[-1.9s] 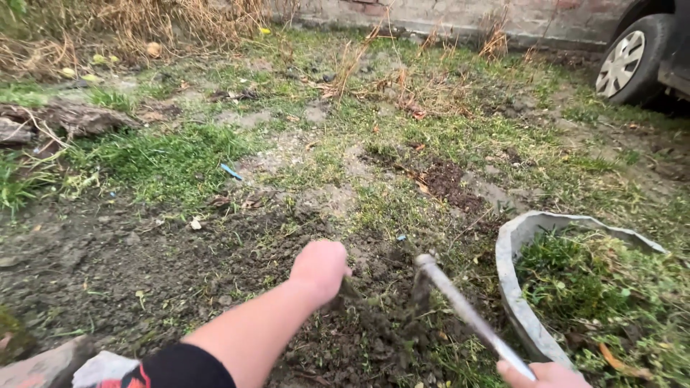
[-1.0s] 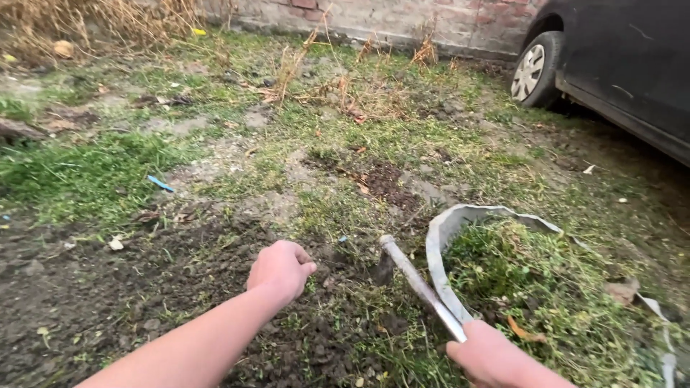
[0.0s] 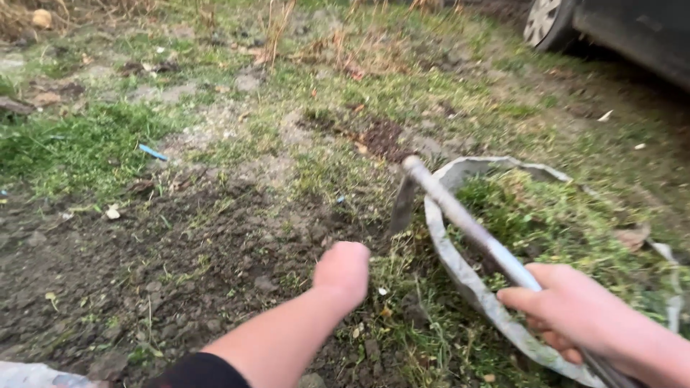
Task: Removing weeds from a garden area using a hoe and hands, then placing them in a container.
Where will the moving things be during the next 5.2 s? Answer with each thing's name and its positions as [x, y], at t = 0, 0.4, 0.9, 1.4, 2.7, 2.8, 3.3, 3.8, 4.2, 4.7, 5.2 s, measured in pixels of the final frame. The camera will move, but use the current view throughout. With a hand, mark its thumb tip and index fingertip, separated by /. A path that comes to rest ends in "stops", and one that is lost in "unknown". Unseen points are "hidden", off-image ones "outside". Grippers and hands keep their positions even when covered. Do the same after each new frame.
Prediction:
metal hand hoe: [466, 223] [455, 226] [477, 219] [563, 151] [634, 342] [621, 324] [574, 234] [625, 179] [635, 129] [448, 237] [455, 310]
clump of green weeds: [399, 296] [407, 300] [396, 297] [379, 158] hidden hidden hidden hidden hidden hidden hidden
left hand: [346, 273]/[359, 280] [382, 321]/[387, 304] [354, 275]/[366, 286] [371, 154]/[357, 152] [445, 192]/[440, 167] [445, 189]/[441, 164] [408, 171]/[398, 151] [336, 118]/[321, 98] [329, 157]/[311, 144] [271, 247]/[273, 222] [249, 318]/[255, 290]
right hand: [502, 297]/[517, 306] [472, 279]/[495, 285] [496, 277]/[528, 283] [576, 224]/[611, 234] outside outside [606, 270]/[614, 275] [650, 203]/[687, 226] [575, 177]/[591, 182] [507, 292]/[511, 301] [513, 322]/[502, 317]

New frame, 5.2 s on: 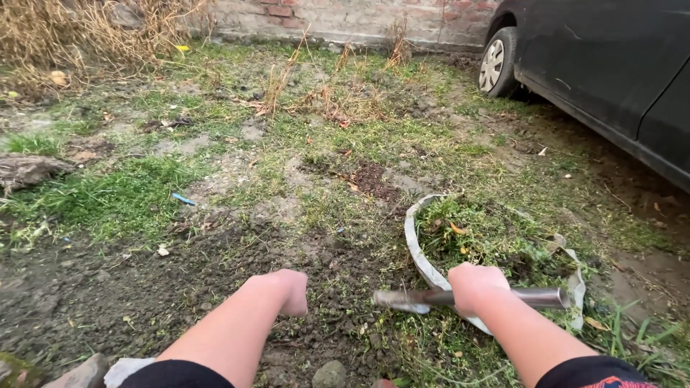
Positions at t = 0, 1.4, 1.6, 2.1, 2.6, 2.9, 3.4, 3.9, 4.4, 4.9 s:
metal hand hoe: [433, 297] [437, 315] [428, 313] [319, 260] [214, 306] [218, 254] [222, 282] [233, 309] [267, 299] [233, 309]
left hand: [301, 310]/[298, 294] [281, 292]/[276, 292] [238, 276]/[247, 277] [190, 241]/[181, 234] [117, 267]/[106, 250] [123, 256]/[107, 243] [82, 249]/[52, 239] [68, 246]/[37, 242] [86, 246]/[62, 243] [19, 257]/outside
right hand: [469, 300]/[463, 299] [474, 314]/[464, 307] [458, 308]/[452, 306] [338, 281]/[366, 284] [244, 311]/[263, 316] [250, 273]/[269, 284] [257, 295]/[275, 303] [286, 328]/[284, 325] [326, 304]/[322, 308] [289, 329]/[285, 330]

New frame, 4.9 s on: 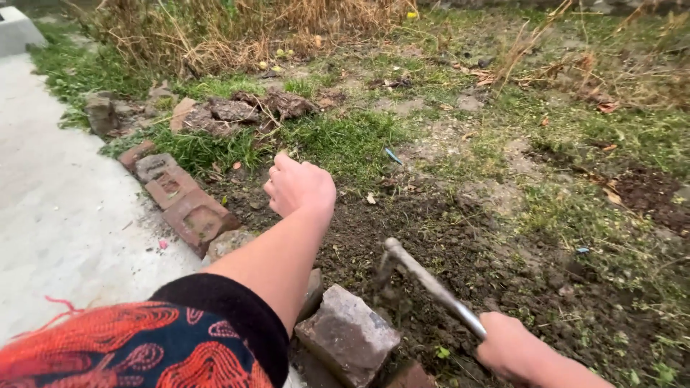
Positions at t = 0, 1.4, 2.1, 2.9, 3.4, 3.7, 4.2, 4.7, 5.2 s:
metal hand hoe: [433, 286] [542, 284] [571, 340] [553, 279] [507, 317] [562, 302] [573, 309] [574, 313] [613, 361]
left hand: [304, 165]/[290, 158] [426, 314]/[426, 313] [689, 224]/[666, 221] [480, 207]/[473, 174] [392, 235]/[396, 211] [430, 302]/[428, 297] outside [517, 360]/[516, 367] outside
right hand: [496, 343]/[487, 341] [627, 341]/[617, 349] outside/[629, 387] [591, 324]/[625, 347] [618, 385]/[599, 385] [644, 372]/[642, 375] [652, 377]/[653, 377] outside/[652, 387] outside

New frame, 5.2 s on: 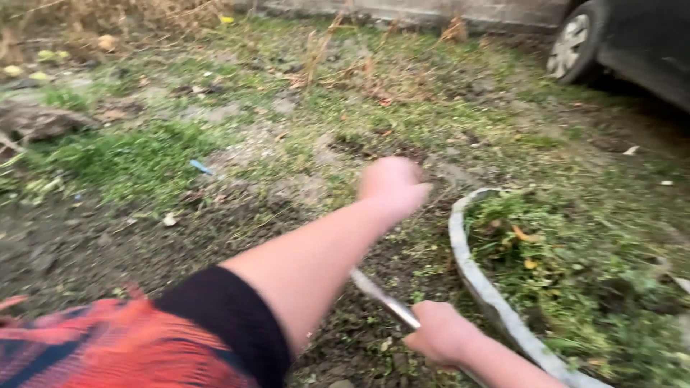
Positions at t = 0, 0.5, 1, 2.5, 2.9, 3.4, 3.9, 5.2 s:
metal hand hoe: [386, 300] [367, 286] [304, 340] [360, 276] [414, 297] [394, 269] [428, 229] [417, 253]
left hand: [423, 190]/[414, 186] [381, 203]/[368, 162] [222, 216]/[217, 166] [264, 187]/[250, 146] [289, 184]/[282, 143] [307, 185]/[295, 160] [363, 271]/[350, 267] [346, 266]/[363, 263]
right hand: [416, 335]/[422, 336] [391, 323]/[416, 333] [344, 364]/[379, 381] [422, 322]/[436, 323] [480, 346]/[479, 337] [441, 316]/[438, 307] [460, 283]/[465, 285] [454, 303]/[463, 299]

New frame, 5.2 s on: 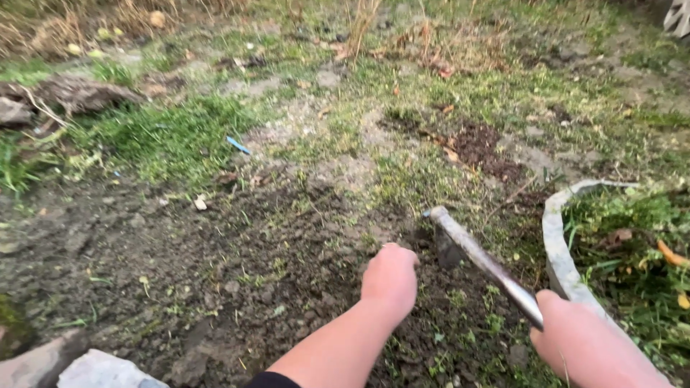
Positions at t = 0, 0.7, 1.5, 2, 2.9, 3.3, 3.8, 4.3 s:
metal hand hoe: [485, 263] [485, 265] [472, 265] [475, 261] [439, 208] [446, 221] [459, 233] [476, 252]
left hand: [394, 275]/[414, 272] [402, 283]/[408, 289] [387, 331]/[387, 316] [376, 329]/[386, 322] [293, 222]/[297, 236] [295, 212]/[303, 225] [307, 250]/[322, 258] [368, 320]/[376, 310]
right hand: [536, 335]/[549, 331] [547, 338]/[554, 331] [538, 330]/[544, 326] [541, 330]/[547, 326] [465, 284]/[481, 300] [494, 309]/[498, 313] [511, 320]/[515, 320] [511, 323]/[517, 330]

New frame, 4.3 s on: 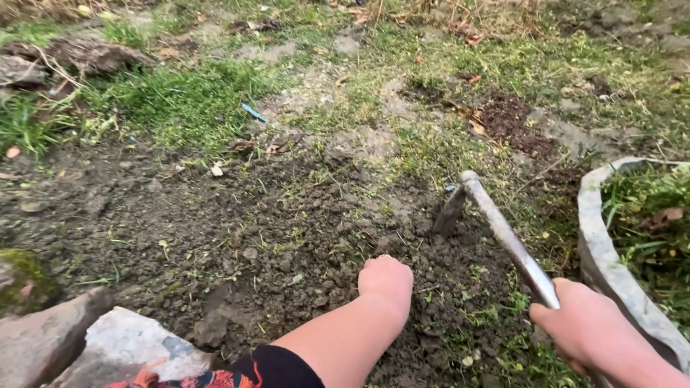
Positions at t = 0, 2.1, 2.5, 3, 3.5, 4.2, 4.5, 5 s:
metal hand hoe: [507, 235] hidden [548, 234] [562, 249] [534, 273] [549, 235] [536, 247] [521, 253]
left hand: [387, 299]/[394, 289] outside [434, 155]/[434, 98] [370, 183]/[367, 129] [373, 183]/[363, 135] [365, 218]/[374, 189] [409, 262]/[433, 238] [423, 295]/[443, 304]
right hand: [541, 310]/[547, 318] [538, 328]/[530, 324] [594, 324]/[587, 306] [621, 365]/[646, 373] [661, 380]/[645, 375] [619, 338]/[604, 323] [598, 324]/[602, 312] [603, 324]/[602, 322]

